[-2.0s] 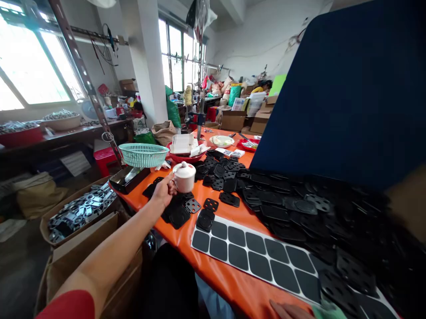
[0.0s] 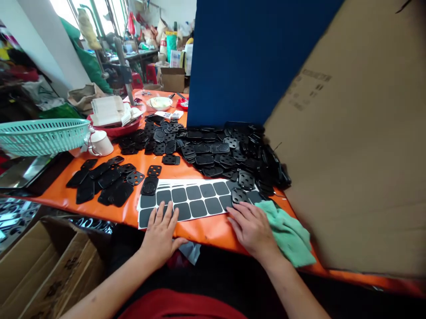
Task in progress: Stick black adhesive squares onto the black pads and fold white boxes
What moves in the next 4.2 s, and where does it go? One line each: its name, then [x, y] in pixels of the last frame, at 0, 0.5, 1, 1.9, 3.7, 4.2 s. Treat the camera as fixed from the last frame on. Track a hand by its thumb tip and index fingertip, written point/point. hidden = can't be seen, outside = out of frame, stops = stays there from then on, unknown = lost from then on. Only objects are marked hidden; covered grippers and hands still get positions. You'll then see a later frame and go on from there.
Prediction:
black adhesive square: [146, 218] [146, 218] [146, 218] [146, 217] [187, 209] [204, 222]
black pad with holes: [152, 180] [152, 180] [152, 180] [152, 180] [152, 159] [175, 237]
left hand: [184, 236]/[178, 210] [163, 238]/[160, 217] [138, 233]/[142, 237] [139, 222]/[143, 224] [157, 166]/[154, 158] [178, 242]/[176, 220]
right hand: [233, 215]/[229, 208] [200, 220]/[197, 211] [161, 227]/[160, 217] [166, 220]/[163, 217] [196, 212]/[193, 205] [209, 220]/[211, 218]

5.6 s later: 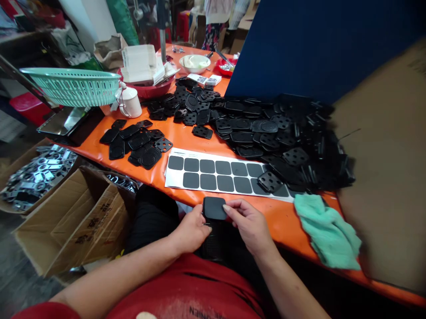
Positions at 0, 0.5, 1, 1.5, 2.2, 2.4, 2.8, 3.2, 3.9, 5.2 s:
white sheet of black adhesive squares: [224, 175] [224, 175] [224, 175] [224, 175] [224, 175] [224, 175] [224, 175] [224, 175] [223, 175] [227, 192]
black adhesive square: [176, 163] [176, 163] [176, 163] [176, 163] [176, 163] [176, 163] [176, 163] [176, 163] [176, 163] [195, 192]
left hand: [218, 232]/[220, 209] [218, 231]/[219, 208] [217, 231]/[218, 211] [216, 231]/[218, 209] [220, 230]/[221, 210] [215, 214]/[216, 209] [217, 229]/[216, 208] unknown
right hand: [224, 204]/[225, 207] [223, 204]/[224, 207] [221, 204]/[223, 207] [221, 204]/[222, 208] [220, 206]/[220, 210] [217, 206]/[216, 210] [223, 200]/[215, 198] [223, 202]/[216, 199] [222, 202]/[217, 201] [195, 196]/[194, 184]

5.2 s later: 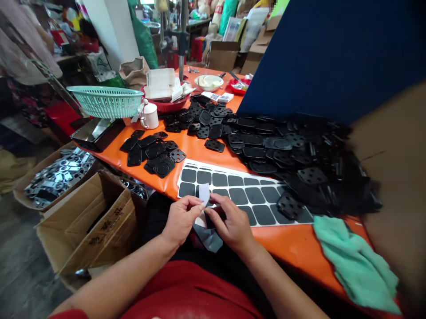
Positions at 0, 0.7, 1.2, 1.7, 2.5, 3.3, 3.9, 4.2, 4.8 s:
white sheet of black adhesive squares: [241, 206] [239, 202] [239, 196] stops
black adhesive square: [210, 203] [215, 216] [233, 211] [255, 212] [226, 222] [224, 221] stops
black pad with holes: [170, 162] [170, 162] [175, 157] [208, 206] [216, 232] [219, 235] [221, 237] stops
left hand: [204, 205]/[202, 206] [196, 199]/[188, 203] [178, 159]/[173, 151] [217, 202]/[210, 187] [228, 241]/[225, 217] [230, 243]/[227, 218] stops
right hand: [209, 208]/[208, 195] [226, 201]/[217, 200] [249, 217]/[247, 213] [263, 222]/[267, 216] [236, 222]/[238, 226] [234, 221]/[236, 225] [231, 221]/[234, 225] stops

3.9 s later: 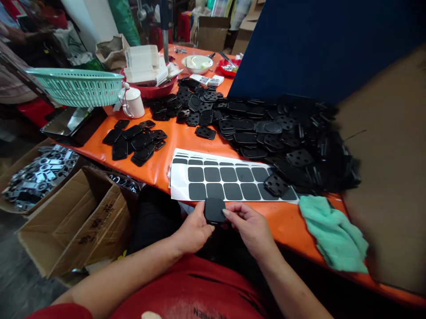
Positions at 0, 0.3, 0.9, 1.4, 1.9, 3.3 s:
black adhesive square: [214, 210] [214, 210] [214, 210] [213, 211] [214, 211] [99, 181]
black pad with holes: [213, 225] [214, 226] [214, 229] [215, 229] [216, 230] [93, 186]
left hand: [222, 231]/[220, 205] [222, 231]/[219, 205] [221, 231]/[218, 206] [221, 231]/[218, 207] [223, 231]/[219, 207] [110, 181]/[110, 185]
right hand: [223, 209]/[226, 212] [222, 209]/[224, 211] [222, 209]/[224, 210] [220, 209]/[224, 211] [221, 210]/[225, 213] [252, 198]/[246, 194]

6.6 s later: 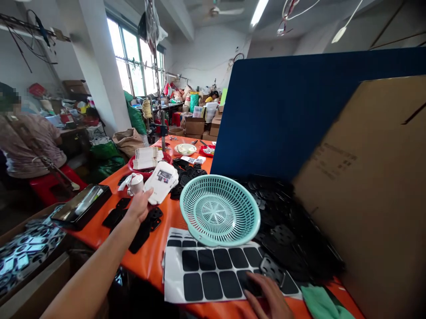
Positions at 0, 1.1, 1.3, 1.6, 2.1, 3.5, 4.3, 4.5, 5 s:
stack of flat white boxes: [160, 183] [225, 294] [223, 295] [225, 292] [232, 290] [239, 304] stops
white printed folding box: [160, 183] [225, 293] [223, 293] [225, 292] [232, 293] outside outside outside outside
left hand: [155, 188]/[157, 185] [223, 305]/[210, 302] [224, 311]/[209, 303] outside/[211, 279] outside/[225, 284] outside/[227, 282] outside outside outside

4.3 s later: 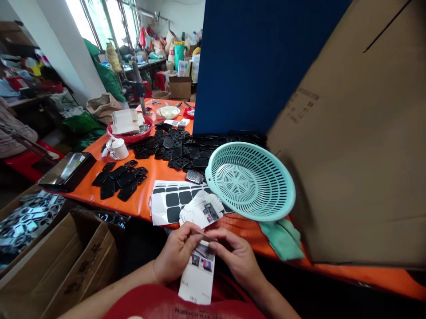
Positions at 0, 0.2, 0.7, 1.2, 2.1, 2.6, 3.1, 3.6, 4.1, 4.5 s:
white printed folding box: [199, 269] [200, 272] [201, 274] [272, 175] [241, 197] stops
white printed folding box: [204, 213] [204, 213] [204, 213] [206, 213] [207, 214] [205, 231] [203, 252] [200, 278] [204, 281] [205, 266]
left hand: [201, 235]/[203, 238] [206, 238]/[202, 243] [204, 241]/[204, 246] [203, 230]/[199, 199] [196, 226]/[195, 206] unknown
right hand: [211, 243]/[207, 235] [210, 243]/[208, 243] [211, 252]/[207, 253] [262, 198]/[281, 181] unknown

